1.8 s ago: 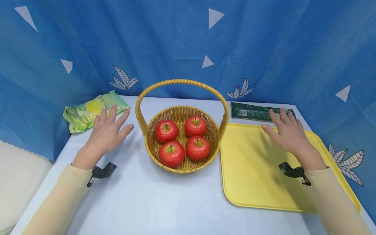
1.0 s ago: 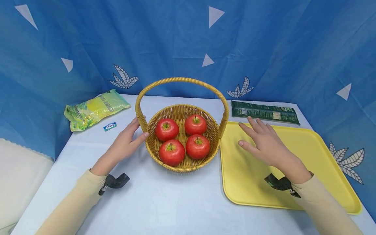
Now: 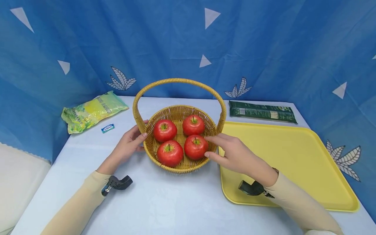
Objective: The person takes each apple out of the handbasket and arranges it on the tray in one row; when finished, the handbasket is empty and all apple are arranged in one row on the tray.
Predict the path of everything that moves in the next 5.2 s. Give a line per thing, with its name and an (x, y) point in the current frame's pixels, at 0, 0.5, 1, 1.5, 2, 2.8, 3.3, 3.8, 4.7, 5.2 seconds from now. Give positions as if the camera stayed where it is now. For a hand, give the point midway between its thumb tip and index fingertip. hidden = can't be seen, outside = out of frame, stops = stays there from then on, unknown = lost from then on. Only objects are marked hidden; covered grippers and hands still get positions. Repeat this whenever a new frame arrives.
red apple: (196, 148) (196, 148) (194, 145) (195, 145) (195, 145) (197, 143) (220, 143) (244, 138) (234, 141) (233, 141)
right hand: (205, 148) (193, 147) (189, 146) (189, 148) (190, 149) (193, 148) (220, 147) (244, 140) (234, 141) (233, 142)

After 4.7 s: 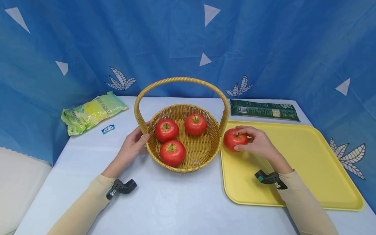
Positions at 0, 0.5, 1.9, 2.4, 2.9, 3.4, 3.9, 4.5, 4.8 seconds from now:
right hand: (236, 141) (234, 141) (234, 137) (236, 140) (196, 147) (173, 148) (167, 153) stops

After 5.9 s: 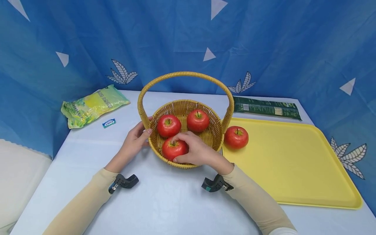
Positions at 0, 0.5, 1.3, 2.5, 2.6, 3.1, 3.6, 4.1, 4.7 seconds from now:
red apple: (175, 149) (175, 149) (176, 149) (239, 142) (247, 140) (267, 130) (267, 133) (265, 138) (264, 140)
right hand: (172, 152) (171, 152) (171, 152) (241, 143) (249, 141) (271, 130) (270, 133) (268, 139) (266, 139)

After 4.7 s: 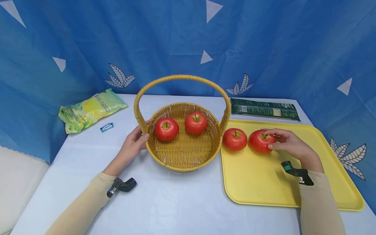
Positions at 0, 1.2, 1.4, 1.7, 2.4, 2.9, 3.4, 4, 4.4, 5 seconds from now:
red apple: (196, 123) (196, 123) (196, 123) (196, 123) (196, 123) (196, 123) (196, 123) (194, 123) (193, 126) (190, 129)
right hand: (265, 140) (264, 138) (265, 137) (271, 129) (232, 136) (195, 135) (191, 124) (191, 120) (191, 123) (189, 129)

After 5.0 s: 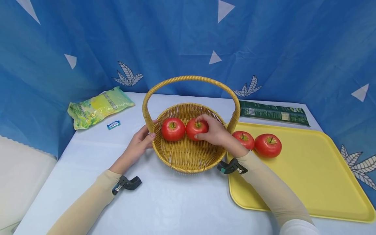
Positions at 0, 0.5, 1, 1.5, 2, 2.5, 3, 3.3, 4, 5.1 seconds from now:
red apple: (197, 130) (195, 135) (195, 139) (195, 142) (194, 143) (193, 143) (201, 142) (214, 143) (268, 146) (303, 149)
right hand: (195, 130) (193, 138) (192, 141) (190, 141) (191, 143) (190, 143) (199, 143) (213, 145) (269, 148) (306, 149)

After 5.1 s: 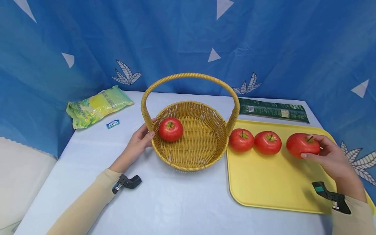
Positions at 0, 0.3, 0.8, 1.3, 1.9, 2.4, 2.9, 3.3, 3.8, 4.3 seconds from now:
right hand: (306, 147) (302, 148) (300, 148) (302, 147) (303, 145) (307, 142) (310, 136) (291, 132) (238, 141) (190, 138)

